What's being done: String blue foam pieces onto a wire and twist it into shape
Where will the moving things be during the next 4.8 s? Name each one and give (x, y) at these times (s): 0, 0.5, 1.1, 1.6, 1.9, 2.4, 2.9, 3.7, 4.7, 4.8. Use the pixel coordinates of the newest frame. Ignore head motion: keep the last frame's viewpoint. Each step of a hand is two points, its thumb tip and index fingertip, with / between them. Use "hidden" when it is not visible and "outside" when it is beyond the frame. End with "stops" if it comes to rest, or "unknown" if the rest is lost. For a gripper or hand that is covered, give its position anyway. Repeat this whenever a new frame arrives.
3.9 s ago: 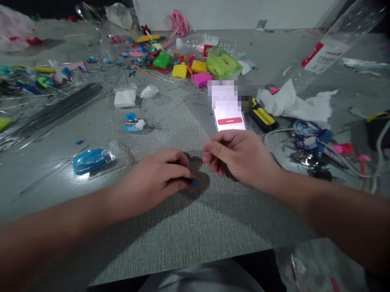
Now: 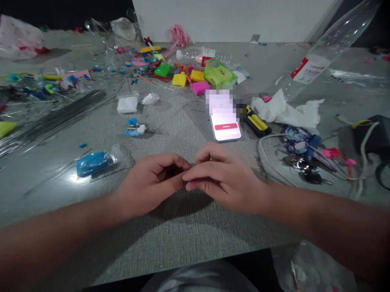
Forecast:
small blue clay rose: (189, 183) (189, 183) (189, 183) (189, 183) (189, 183) (192, 181) (188, 170) (194, 185) (196, 200) (196, 201)
blue clay petal: hidden hidden (189, 189) (193, 177) (194, 175) (202, 169) (198, 187) (198, 187) hidden hidden
left hand: (191, 177)/(194, 178) (190, 176)/(191, 181) (187, 185)/(188, 191) (188, 175)/(186, 182) (185, 183)/(187, 183) (185, 185)/(188, 182) (186, 173)/(188, 174) (188, 187)/(191, 185) (192, 205)/(201, 203) (191, 207)/(202, 203)
right hand: (190, 185)/(185, 182) (193, 180)/(184, 179) (192, 196)/(191, 177) (195, 183)/(192, 179) (199, 176)/(199, 179) (204, 178)/(212, 168) (199, 198)/(211, 197) (197, 195)/(211, 203) (199, 213)/(214, 211) (199, 215)/(214, 212)

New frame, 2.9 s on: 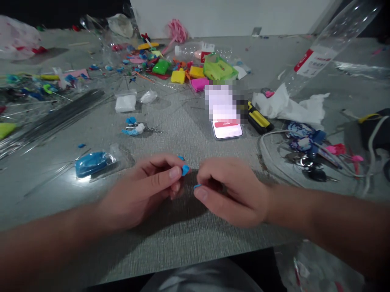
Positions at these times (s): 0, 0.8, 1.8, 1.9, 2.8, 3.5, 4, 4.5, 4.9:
small blue clay rose: (185, 170) (192, 185) (195, 200) (194, 202) (192, 205) (192, 188) stops
small blue clay lump: (181, 158) (181, 158) (181, 158) (181, 158) (181, 158) (182, 158) (186, 157) (188, 160) (188, 164)
left hand: (184, 172)/(186, 174) (186, 187)/(189, 185) (190, 206)/(199, 203) (190, 207)/(200, 204) (186, 210)/(197, 206) (182, 171)/(190, 167) (182, 163)/(186, 157) (184, 167)/(190, 157) (183, 170)/(188, 165)
right hand: (198, 199)/(211, 198) (196, 195)/(211, 204) (198, 214)/(214, 211) (198, 216)/(214, 212) (201, 227)/(219, 208) (199, 152)/(210, 163) (195, 158)/(196, 161) (193, 162)/(192, 168) (206, 152)/(210, 163)

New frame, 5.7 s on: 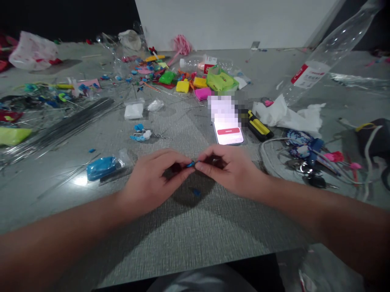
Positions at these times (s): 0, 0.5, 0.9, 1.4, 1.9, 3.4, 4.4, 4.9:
blue clay petal: hidden hidden hidden hidden hidden (194, 187) (206, 165) (204, 157)
left hand: (190, 169)/(189, 166) (188, 171)/(191, 167) (182, 168)/(195, 166) (188, 170)/(193, 164) (197, 177)/(197, 179) (195, 187)/(192, 193) (194, 184)/(195, 189) (194, 188)/(195, 193)
right hand: (196, 165)/(197, 166) (200, 162)/(201, 172) (201, 159)/(196, 165) (199, 159)/(203, 167) (197, 183)/(186, 183) (199, 188)/(194, 184) (206, 159)/(204, 157) (206, 155)/(205, 156)

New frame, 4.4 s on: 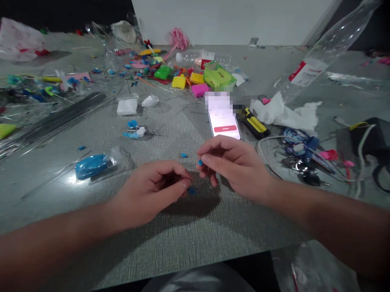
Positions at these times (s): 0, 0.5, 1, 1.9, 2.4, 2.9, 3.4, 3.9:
small blue clay rose: (191, 191) (191, 191) (191, 191) (192, 192) (192, 192) (192, 192) (182, 175) (184, 168)
blue clay petal: (200, 163) (199, 155) (197, 155) (196, 155) (195, 161) (196, 161) (195, 168) (195, 178)
left hand: (189, 183)/(189, 188) (189, 186)/(190, 191) (179, 189)/(192, 183) (183, 198)/(195, 194) (185, 199)/(198, 191) (187, 199)/(196, 191) (181, 179)/(187, 176) (183, 171)/(189, 164)
right hand: (201, 157)/(200, 155) (201, 153)/(200, 154) (198, 161)/(194, 151) (194, 161)/(194, 149) (194, 164)/(195, 159) (196, 162)/(196, 154) (214, 175)/(203, 172) (203, 186)/(196, 179)

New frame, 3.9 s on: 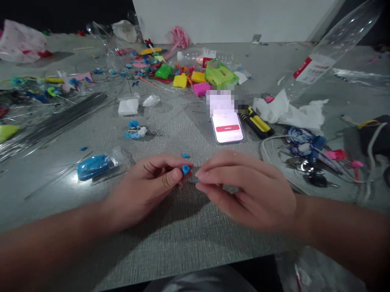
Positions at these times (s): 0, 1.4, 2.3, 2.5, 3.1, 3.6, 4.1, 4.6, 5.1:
small blue clay rose: (186, 170) (188, 171) (190, 178) (190, 179) (189, 183) (190, 193) (199, 190) stops
left hand: (185, 172)/(191, 166) (188, 176)/(189, 172) (191, 185)/(192, 178) (189, 184)/(194, 176) (191, 191)/(196, 183) (193, 202)/(201, 194) (190, 191)/(202, 191) (185, 171)/(191, 167) (181, 160)/(187, 159)
right hand: (205, 188)/(199, 181) (206, 180)/(199, 176) (198, 188)/(201, 177) (200, 189)/(200, 181) (196, 195)/(199, 184) (199, 202)/(200, 198) (212, 150)/(211, 158) (199, 161)/(198, 165) (198, 162)/(197, 165)

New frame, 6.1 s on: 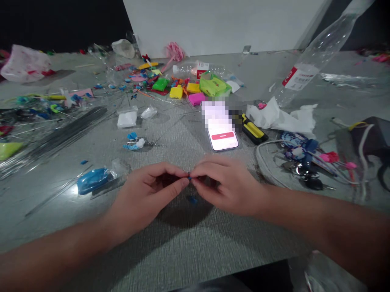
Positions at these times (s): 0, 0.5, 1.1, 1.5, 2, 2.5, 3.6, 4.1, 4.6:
left hand: (188, 182)/(189, 177) (187, 179)/(188, 171) (181, 178)/(186, 174) (182, 177)/(184, 174) (176, 177)/(185, 175) (172, 168)/(176, 166) (191, 186)/(184, 195) (190, 190)/(185, 197) (187, 195)/(184, 200)
right hand: (195, 182)/(192, 182) (208, 181)/(215, 190) (197, 168)/(190, 170) (194, 174)/(196, 177) (191, 174)/(195, 176) (191, 174)/(195, 178) (191, 196)/(178, 190) (194, 194)/(180, 195) (194, 199)/(185, 192)

